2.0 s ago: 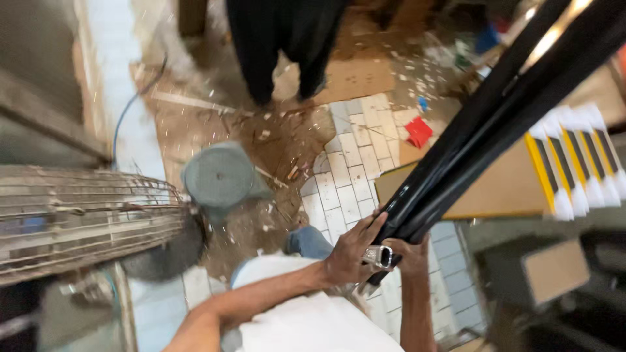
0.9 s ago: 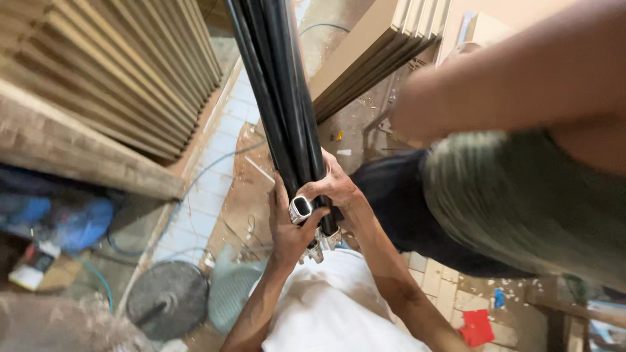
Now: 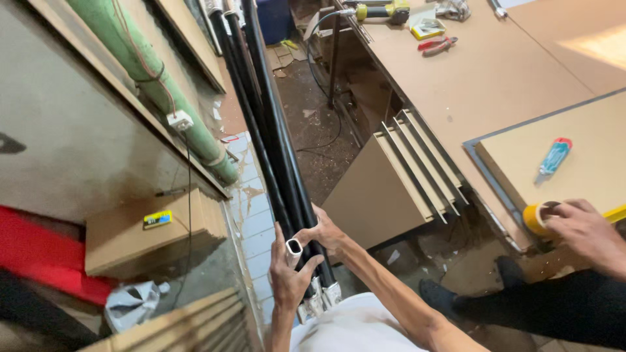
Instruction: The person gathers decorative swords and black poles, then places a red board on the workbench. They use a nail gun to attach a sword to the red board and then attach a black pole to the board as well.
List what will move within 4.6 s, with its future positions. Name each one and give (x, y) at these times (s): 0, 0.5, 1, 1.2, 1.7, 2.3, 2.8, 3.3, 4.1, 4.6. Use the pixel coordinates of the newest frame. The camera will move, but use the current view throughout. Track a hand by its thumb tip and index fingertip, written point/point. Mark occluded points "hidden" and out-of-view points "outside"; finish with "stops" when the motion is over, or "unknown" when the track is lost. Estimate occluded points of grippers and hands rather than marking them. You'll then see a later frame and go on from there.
bundle of black poles with silver ends: (269, 132) (305, 51) outside outside outside outside stops
silver ornamental end cap: (293, 250) (280, 147) (292, 43) (308, 27) outside outside outside outside outside outside
single black pole: (496, 7) (496, 7) (496, 7) (496, 7) (496, 7) (496, 7) (520, 3) outside (422, 17) (316, 32)
left hand: (321, 261)/(275, 225) (296, 166)/(283, 128) (298, 58)/(301, 33) (309, 38)/(319, 24) outside outside outside/(339, 0) outside outside outside
right hand: (296, 239)/(290, 208) (291, 144)/(300, 133) (302, 53)/(308, 49) (320, 41)/(323, 44) outside/(385, 9) outside (517, 1)/outside (439, 10)/(436, 28) (373, 26)/(384, 39) (325, 26)/(335, 30)

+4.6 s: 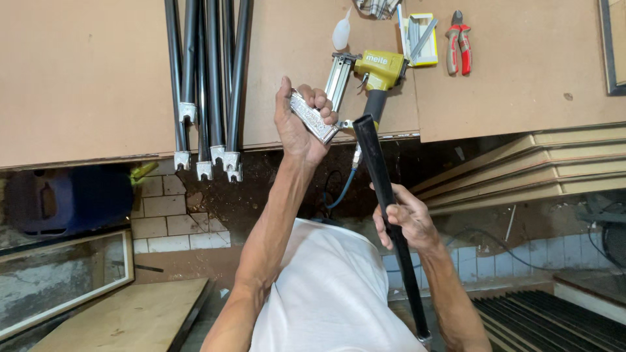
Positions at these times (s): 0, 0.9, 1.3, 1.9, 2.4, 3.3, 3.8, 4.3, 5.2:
bundle of black poles with silver ends: (207, 64) (207, 64) (207, 64) (207, 64) (207, 64) (207, 64) (207, 64) (207, 64) (218, 25)
silver ornamental end cap: (312, 116) (298, 105) (301, 100) (324, 130) (339, 140) (303, 104) hidden hidden hidden
single black pole: (393, 225) (359, 208) (355, 206) (367, 229) (377, 236) (361, 211) (319, 136) (273, 120) (290, 38)
left hand: (283, 82)/(305, 106) (258, 70)/(291, 98) (266, 57)/(298, 94) (290, 85)/(319, 123) (324, 91)/(342, 132) (279, 51)/(307, 88) unknown
right hand: (392, 208)/(375, 186) (347, 200)/(348, 174) (348, 200)/(347, 175) (347, 167)/(344, 166) (351, 167)/(345, 161) (347, 174)/(340, 191) (344, 136)/(335, 159) (328, 196)/(337, 191) (284, 132)/(299, 113)

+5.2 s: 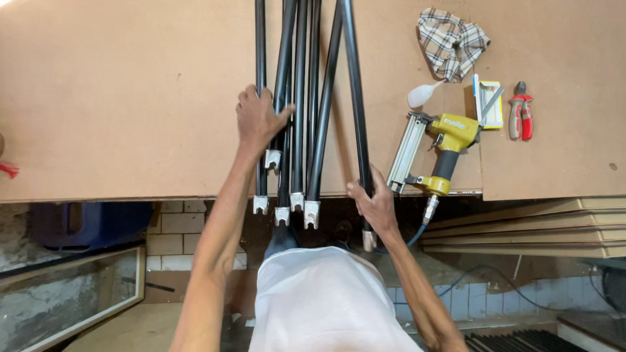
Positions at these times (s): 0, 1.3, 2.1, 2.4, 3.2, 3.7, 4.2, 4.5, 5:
bundle of black poles with silver ends: (293, 83) (383, 100) (395, 99) (392, 102) (393, 97) (414, 87) (418, 85) stops
yellow nail gun: (445, 142) (466, 152) (472, 153) (472, 153) (471, 150) (488, 131) (506, 128) stops
small white glue bottle: (422, 95) (422, 95) (528, 77) (547, 65) (534, 66) stops
left hand: (289, 104)/(265, 99) (385, 153)/(371, 103) (394, 162)/(378, 120) (391, 155)/(380, 115) (389, 151)/(380, 109) (411, 136)/(396, 100) (308, 133)/(310, 106) (233, 82)/(226, 68) (242, 116)/(218, 87)
right hand: (349, 188)/(359, 168) (456, 181)/(479, 162) (505, 90)/(516, 78) (530, 70)/(534, 65) (459, 182)/(475, 174) (498, 147)/(498, 151) (302, 132)/(287, 122) (304, 92)/(300, 81) outside

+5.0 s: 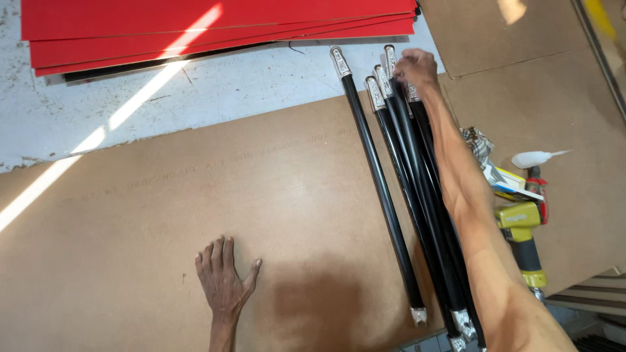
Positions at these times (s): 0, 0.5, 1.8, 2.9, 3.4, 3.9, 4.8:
bundle of black poles with silver ends: (421, 191) (421, 191) (421, 191) (421, 191) (421, 191) (433, 181) (453, 170)
long red board: (220, 18) (235, 15) (238, 150) (270, 332) (230, 271) (267, 267) (267, 267)
left hand: (258, 260)/(228, 240) (253, 274)/(221, 251) (24, 338)/(4, 335) (258, 284)/(235, 235) (211, 206)/(188, 205) (410, 265)/(414, 211) (450, 242)/(439, 198)
right hand: (395, 61)/(398, 48) (391, 26)/(401, 10) (399, 213)/(395, 190) outside (454, 282)/(476, 263) (461, 313)/(497, 281) (447, 290)/(471, 254)

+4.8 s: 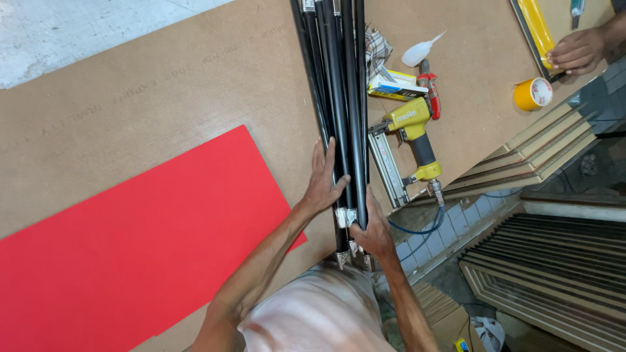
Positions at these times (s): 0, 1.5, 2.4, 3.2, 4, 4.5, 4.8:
bundle of black poles with silver ends: (340, 103) (352, 75) (346, 107) (349, 11) outside (251, 121) (251, 121)
yellow nail gun: (407, 132) (407, 132) (406, 130) (390, 150) (392, 145) stops
long red board: (117, 259) (117, 259) (117, 259) (117, 259) (117, 259) (73, 279) (72, 289)
left hand: (350, 178)/(330, 136) (348, 93)/(342, 35) (361, 156)/(353, 103) (371, 117)/(346, 61) (359, 87)/(327, 44) (277, 181)/(254, 154) (247, 274)/(212, 244)
right hand: (356, 223)/(372, 184) (359, 119)/(360, 79) (419, 167)/(426, 149) (406, 182)/(419, 164) outside (318, 37)/outside (276, 201)/(269, 163)

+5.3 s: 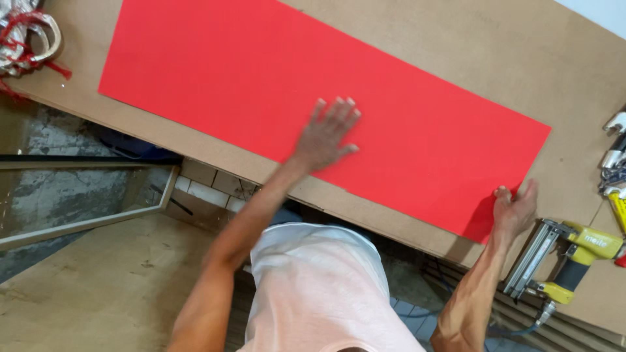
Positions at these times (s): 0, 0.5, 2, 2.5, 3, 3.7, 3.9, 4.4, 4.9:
long red board: (313, 108) (306, 126) (363, 97) (349, 102) (331, 122) (331, 112) (327, 112) (332, 120) (332, 120)
left hand: (355, 148)/(354, 108) (214, 73)/(191, 34) (169, 14)/(144, 25) unknown
right hand: (497, 174)/(525, 168) (414, 123)/(441, 99) (582, 177)/(587, 197) (607, 209)/(605, 199) (493, 194)/(539, 197) (466, 122)/(504, 108) (511, 174)/(541, 181) (503, 186)/(528, 185) (458, 128)/(483, 115)

